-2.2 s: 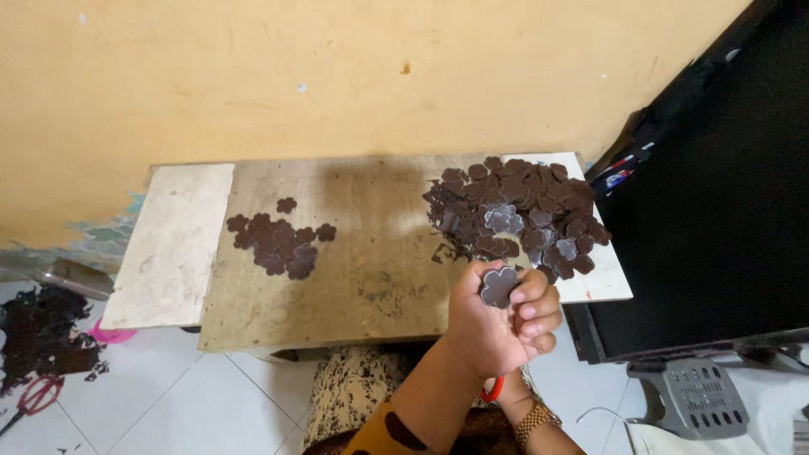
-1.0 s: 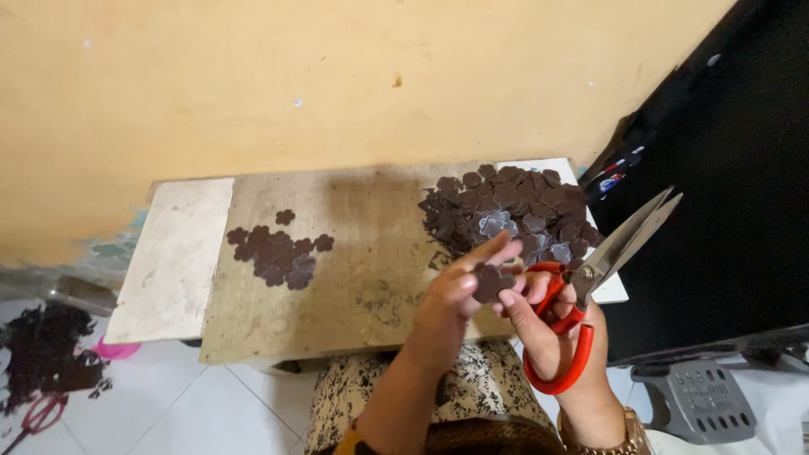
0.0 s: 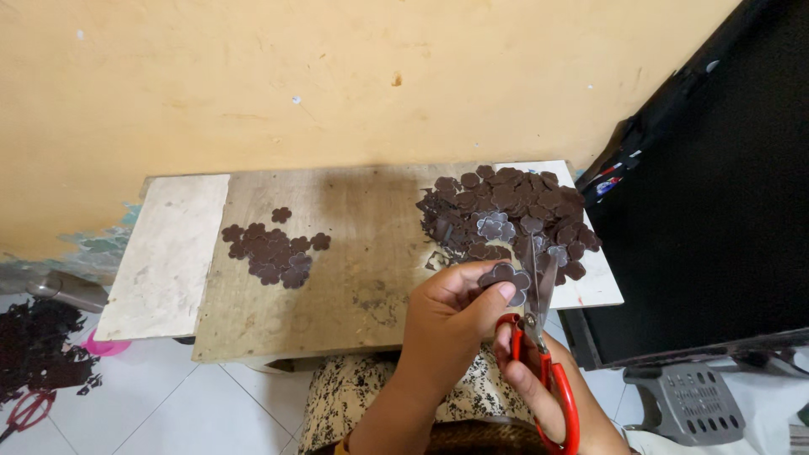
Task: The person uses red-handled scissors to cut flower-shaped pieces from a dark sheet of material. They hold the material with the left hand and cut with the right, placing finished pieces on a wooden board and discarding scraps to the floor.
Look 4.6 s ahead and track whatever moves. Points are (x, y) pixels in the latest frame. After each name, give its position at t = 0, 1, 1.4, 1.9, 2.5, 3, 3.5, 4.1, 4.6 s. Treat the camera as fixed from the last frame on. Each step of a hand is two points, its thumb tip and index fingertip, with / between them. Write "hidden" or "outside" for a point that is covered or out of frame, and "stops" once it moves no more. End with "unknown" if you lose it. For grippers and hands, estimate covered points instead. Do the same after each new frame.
red-handled scissors: (535, 334) (527, 340) (526, 339) (527, 337) (522, 338) (521, 338) stops
dark brown flower-shaped piece: (504, 283) (506, 286) (507, 287) (508, 288) (496, 287) (492, 283) stops
left hand: (504, 291)/(508, 273) (506, 294)/(510, 281) (505, 295)/(504, 281) (508, 297)/(506, 283) (498, 292)/(499, 273) (496, 290)/(498, 265) (495, 288)/(493, 254) (497, 295)/(487, 252) (495, 295)/(487, 279)
right hand: (506, 362)/(502, 352) (499, 365)/(504, 364) (530, 362)/(502, 371) (537, 363)/(498, 371) (530, 358)/(508, 380) (523, 357)/(508, 378) stops

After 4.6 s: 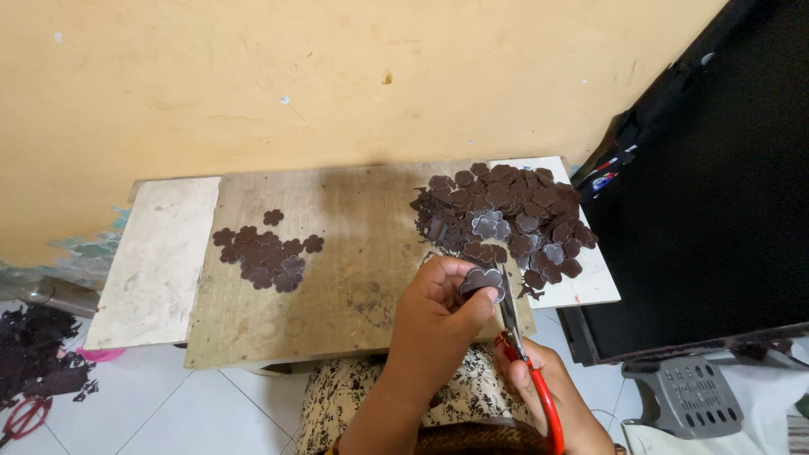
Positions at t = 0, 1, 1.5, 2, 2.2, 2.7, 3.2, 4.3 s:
red-handled scissors: (513, 334) (505, 323) (506, 335) (505, 341) (510, 350) (512, 352) (512, 350) (558, 297)
dark brown flower-shaped piece: (482, 284) (468, 277) (477, 287) (475, 288) (479, 291) (479, 304) stops
left hand: (490, 296)/(482, 280) (480, 289)/(470, 268) (485, 304)/(471, 263) (482, 305)/(465, 267) (481, 305)/(466, 269) (481, 315)/(474, 291) (476, 314)/(469, 298) (475, 319)/(469, 309)
right hand: (514, 358)/(505, 378) (507, 346)/(503, 365) (510, 367)/(506, 378) (508, 368)/(507, 379) (528, 380)/(504, 389) (524, 380)/(491, 380) (511, 372)/(489, 368) (492, 321)/(515, 323)

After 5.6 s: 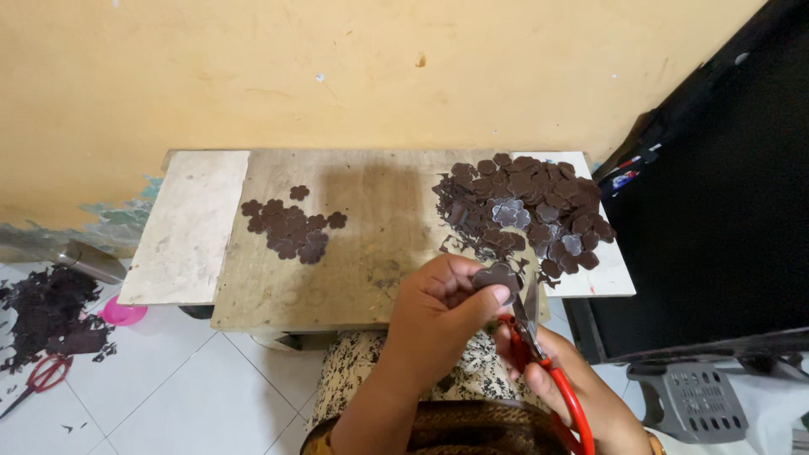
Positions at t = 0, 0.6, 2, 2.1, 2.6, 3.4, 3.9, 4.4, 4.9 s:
red-handled scissors: (530, 339) (529, 337) (526, 332) (527, 331) (519, 310) (527, 324) stops
dark brown flower-shaped piece: (497, 281) (499, 286) (497, 285) (497, 283) (495, 263) (510, 292) (510, 298) stops
left hand: (495, 294)/(489, 280) (503, 301)/(493, 291) (501, 297)/(492, 289) (504, 296)/(493, 287) (500, 275)/(493, 265) (510, 294)/(497, 290) (508, 300)/(499, 295) stops
right hand: (533, 365)/(494, 336) (529, 360)/(506, 360) (524, 353)/(513, 357) (521, 348)/(516, 357) (514, 328)/(497, 335) (533, 343)/(509, 356) (529, 355)/(510, 357) (526, 350)/(508, 353) (525, 347)/(512, 356)

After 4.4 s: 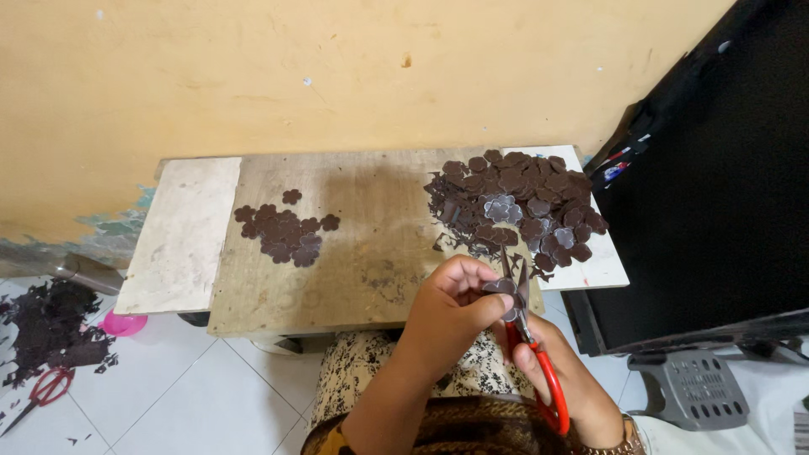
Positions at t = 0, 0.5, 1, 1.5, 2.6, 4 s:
dark brown flower-shaped piece: (502, 296) (501, 299) (503, 300) (490, 299) (485, 295) (473, 285)
left hand: (503, 299)/(493, 290) (502, 294)/(495, 288) (500, 291)/(498, 286) (491, 293)/(488, 288) (488, 291)/(486, 290) (484, 296)/(477, 283)
right hand: (519, 344)/(503, 348) (518, 341)/(507, 351) (520, 340)/(516, 358) stops

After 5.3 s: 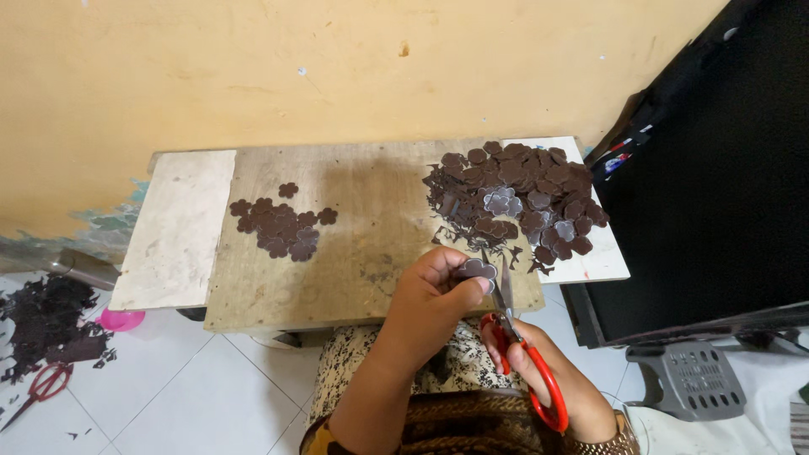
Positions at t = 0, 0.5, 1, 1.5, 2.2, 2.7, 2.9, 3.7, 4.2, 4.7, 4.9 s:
dark brown flower-shaped piece: (475, 273) (479, 275) (482, 274) (477, 271) (476, 277) (486, 284) (484, 283) (495, 292) (500, 289) (491, 288) (491, 289)
left hand: (482, 285)/(478, 275) (490, 288)/(483, 280) (490, 284)/(484, 276) (486, 287)/(470, 261) (480, 291)/(463, 270) (488, 293)/(481, 285) (488, 293)/(484, 284) (498, 296)/(491, 289) (500, 290)/(492, 291) (490, 289)/(491, 280) (490, 285)/(492, 281)
right hand: (516, 343)/(497, 358) (506, 345)/(499, 349) (506, 337)/(499, 348) (508, 339)/(514, 354) (506, 345)/(509, 355) (519, 351)/(488, 340) (509, 342)/(491, 340) (517, 337)/(501, 347) (510, 335)/(486, 329) (506, 331)/(504, 348) (505, 333)/(504, 350)

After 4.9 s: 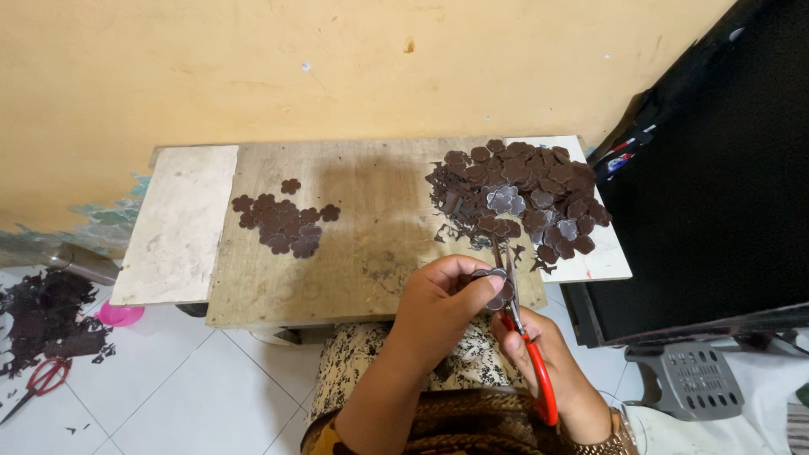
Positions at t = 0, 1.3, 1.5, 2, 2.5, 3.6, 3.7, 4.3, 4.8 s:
dark brown flower-shaped piece: (494, 287) (469, 270) (470, 270) (466, 265) (470, 265) (463, 265) (465, 267) (476, 266) (473, 263)
left hand: (494, 283)/(496, 279) (481, 276)/(480, 270) (484, 277)/(481, 270) (481, 276)/(477, 267) (482, 276)/(477, 261) (474, 275)/(479, 254) (474, 279)/(479, 251) (486, 281)/(476, 255) (483, 279)/(472, 249)

